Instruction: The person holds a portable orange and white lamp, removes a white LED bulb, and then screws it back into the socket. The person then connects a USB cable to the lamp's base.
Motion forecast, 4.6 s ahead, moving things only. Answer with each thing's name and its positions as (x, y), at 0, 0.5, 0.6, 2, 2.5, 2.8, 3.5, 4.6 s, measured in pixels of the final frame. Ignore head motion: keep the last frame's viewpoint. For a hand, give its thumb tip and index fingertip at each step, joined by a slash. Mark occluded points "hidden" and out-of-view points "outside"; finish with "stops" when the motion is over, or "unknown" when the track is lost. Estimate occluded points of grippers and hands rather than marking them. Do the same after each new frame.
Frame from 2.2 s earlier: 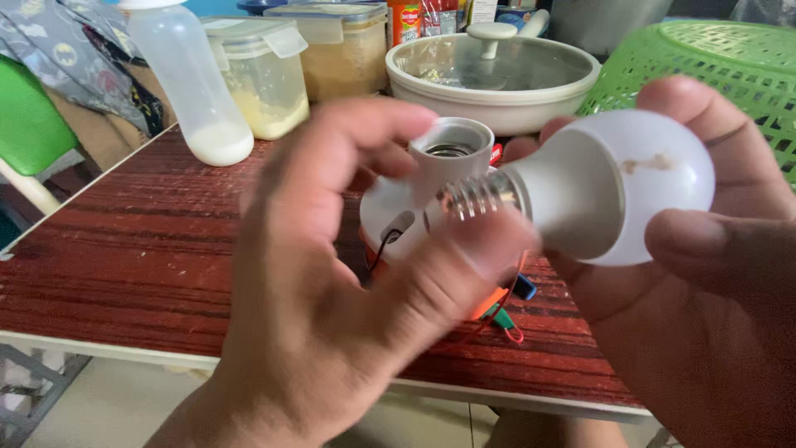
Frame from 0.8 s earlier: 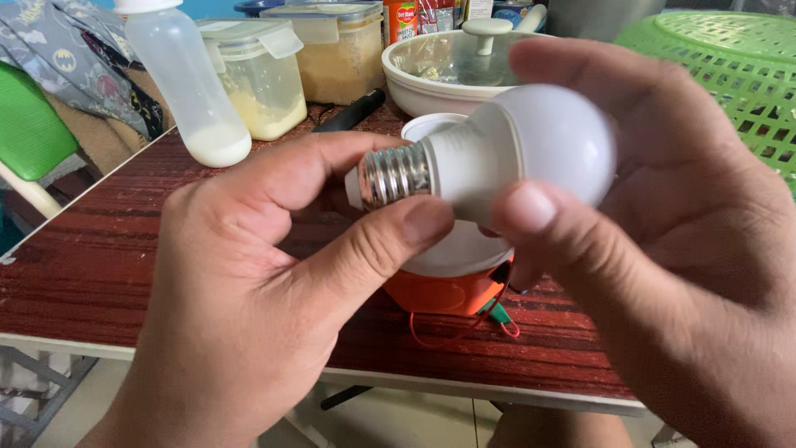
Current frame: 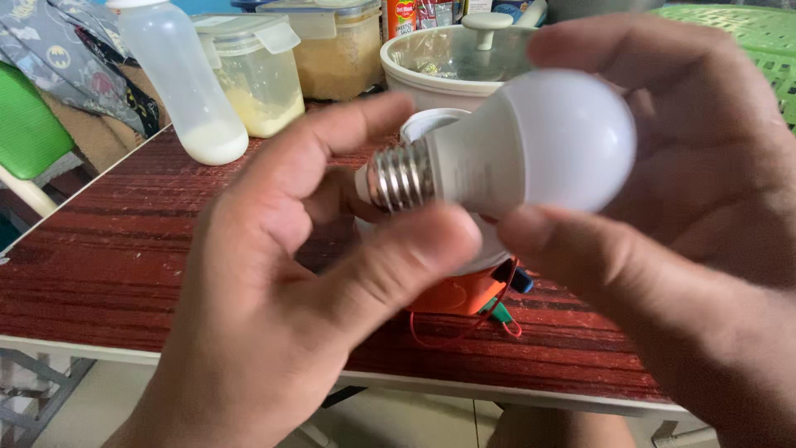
white LED bulb: (512, 152) (503, 188) (502, 187) (477, 204) (474, 212) (479, 210) (451, 237) (460, 216)
left hand: (449, 209)/(431, 125) (417, 210)/(431, 162) (414, 214)/(425, 160) (355, 205)/(384, 175) (357, 206)/(385, 186) (367, 215)/(391, 179) (323, 193)/(390, 176) (398, 186)/(395, 152)
right hand: (518, 231)/(567, 61) (564, 160)/(548, 88) (553, 173)/(548, 92) (483, 258)/(548, 119) (464, 289)/(548, 101) (468, 262)/(534, 107) (404, 322)/(499, 134) (429, 298)/(547, 150)

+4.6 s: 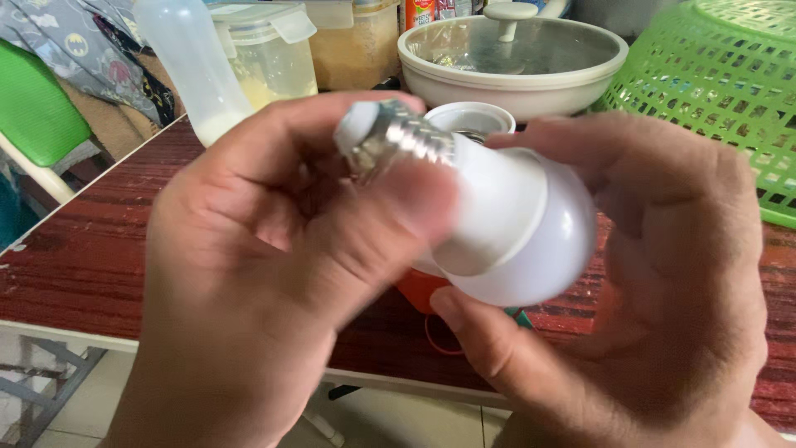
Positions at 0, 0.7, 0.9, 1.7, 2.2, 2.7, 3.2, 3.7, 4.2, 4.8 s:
white LED bulb: (485, 209) (591, 200) (593, 239) (470, 205) (420, 186) (509, 172) (538, 192) (471, 263) (423, 226) (408, 193)
right hand: (448, 295)/(580, 139) (491, 370)/(659, 131) (524, 435)/(752, 121) (566, 260)/(603, 150) (492, 294)/(563, 188) (464, 282)/(583, 192) (480, 277)/(580, 159) (487, 269)/(587, 181) (557, 234)/(520, 149) (482, 277)/(525, 196)

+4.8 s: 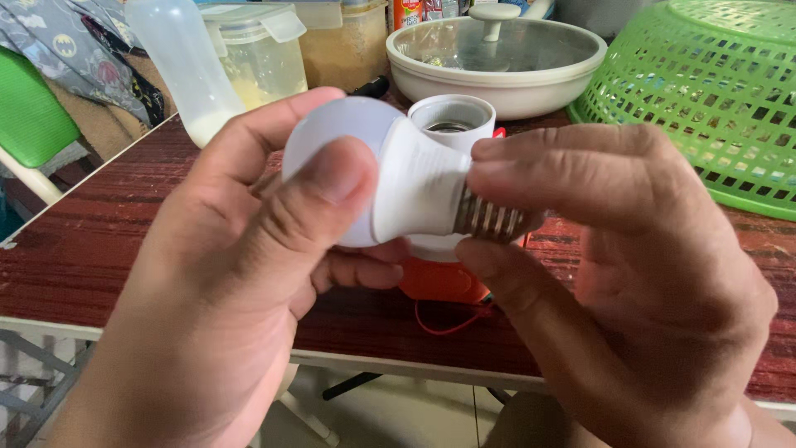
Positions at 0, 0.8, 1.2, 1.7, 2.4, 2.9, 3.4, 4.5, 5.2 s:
white LED bulb: (398, 178) (381, 158) (387, 153) (398, 147) (392, 82) (448, 29) (455, 23) (445, 25) (455, 27)
orange and white lamp base with socket: (445, 245) (445, 245) (445, 245) (445, 245) (445, 245) (445, 245) (445, 245) (448, 194) (458, 196)
left hand: (325, 159)/(363, 112) (332, 138)/(366, 94) (310, 136)/(379, 78) (361, 148)/(377, 72) (383, 89)/(363, 55) (443, 7)/(438, 2) (474, 40)/outside (494, 213)/(442, 112) (507, 264)/(457, 124)
right hand: (470, 260)/(508, 180) (464, 262)/(503, 207) (464, 260)/(496, 216) (473, 278)/(532, 181) (478, 248)/(588, 137) (499, 224)/(577, 152) (533, 165)/(598, 86) (465, 9)/outside (528, 0)/outside

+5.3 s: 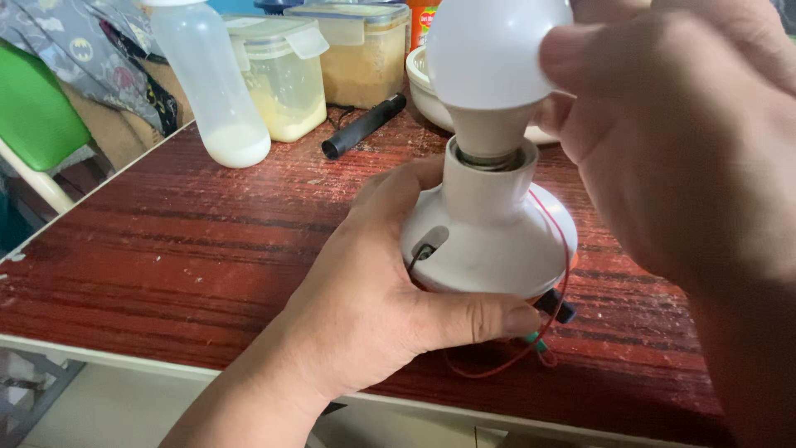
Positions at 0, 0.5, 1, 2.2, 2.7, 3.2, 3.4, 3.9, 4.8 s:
white LED bulb: (494, 72) (502, 61) (504, 62) (499, 74) (505, 77) (498, 78) (495, 79) (510, 82) (514, 79)
left hand: (548, 325)/(507, 190) (535, 327)/(507, 203) (536, 330)/(508, 209) (546, 331)/(490, 188) (532, 329)/(486, 187) (552, 327)/(478, 174) (545, 329)/(490, 189) (555, 332)/(490, 183) (553, 329)/(497, 189)
right hand: (577, 47)/(532, 18) (431, 109)/outside (491, 89)/outside outside (526, 56)/(498, 17) (563, 54)/(510, 6) (523, 99)/(513, 16) (617, 52)/(537, 28) (501, 80)/(474, 18)

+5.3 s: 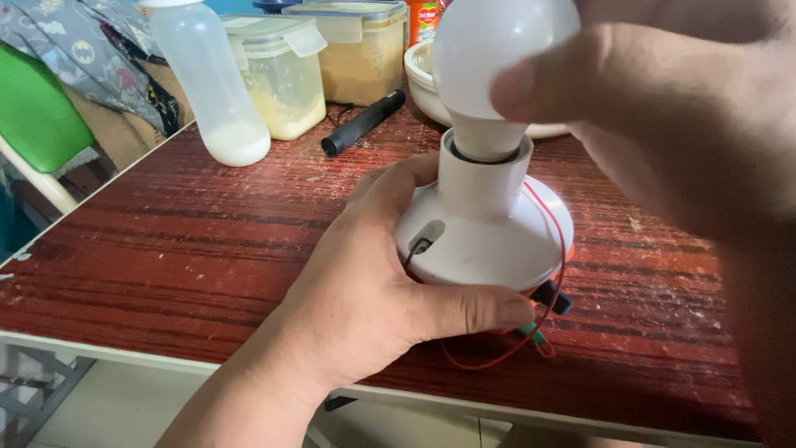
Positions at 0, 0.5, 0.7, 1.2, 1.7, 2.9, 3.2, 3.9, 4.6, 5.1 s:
orange and white lamp base with socket: (485, 236) (482, 238) (480, 236) (480, 243) (478, 242) (469, 240) (471, 241) (473, 247) (488, 240) (473, 244)
left hand: (532, 318)/(495, 188) (530, 315)/(484, 180) (542, 313)/(496, 191) (545, 315)/(491, 191) (544, 318)/(505, 198) (538, 311)/(473, 174) (538, 311)/(467, 178) (551, 315)/(481, 183) unknown
right hand: (504, 81)/(464, 24) (455, 118)/(452, 19) (485, 103)/(429, 25) (449, 146)/(455, 37) (476, 119)/(452, 49) (448, 156)/(443, 70) (463, 151)/(446, 62) (451, 185)/outside (508, 246)/(538, 85) outside/(580, 122)

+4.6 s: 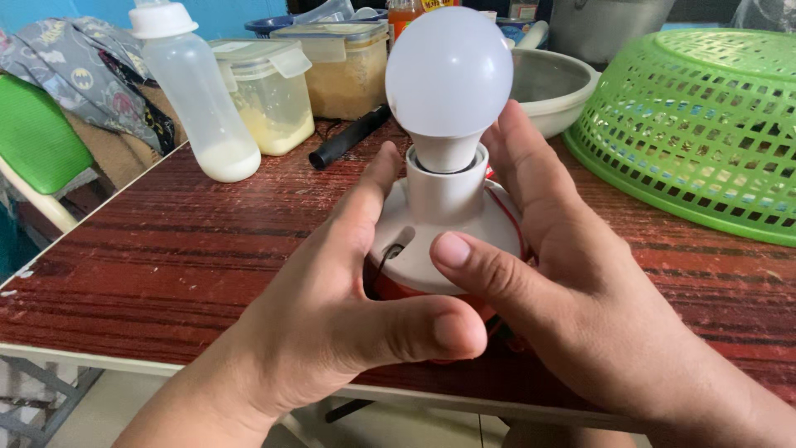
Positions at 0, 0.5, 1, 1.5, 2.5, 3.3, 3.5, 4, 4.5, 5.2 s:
left hand: (425, 329)/(447, 143) (93, 159)/(327, 144) (217, 68)/(339, 112) (448, 207)/(397, 80) (507, 72)/(479, 58) (512, 99)/(475, 76) (466, 278)/(409, 63) (444, 311)/(391, 164) (447, 306)/(379, 166) (449, 306)/(377, 170)
right hand: (456, 247)/(489, 103) (785, 115)/(535, 133) (698, 55)/(527, 104) (459, 246)/(483, 127) (454, 243)/(483, 124) (416, 319)/(474, 140) (484, 268)/(536, 119) (508, 280)/(542, 218) (514, 281)/(516, 297) (514, 288)/(517, 297)

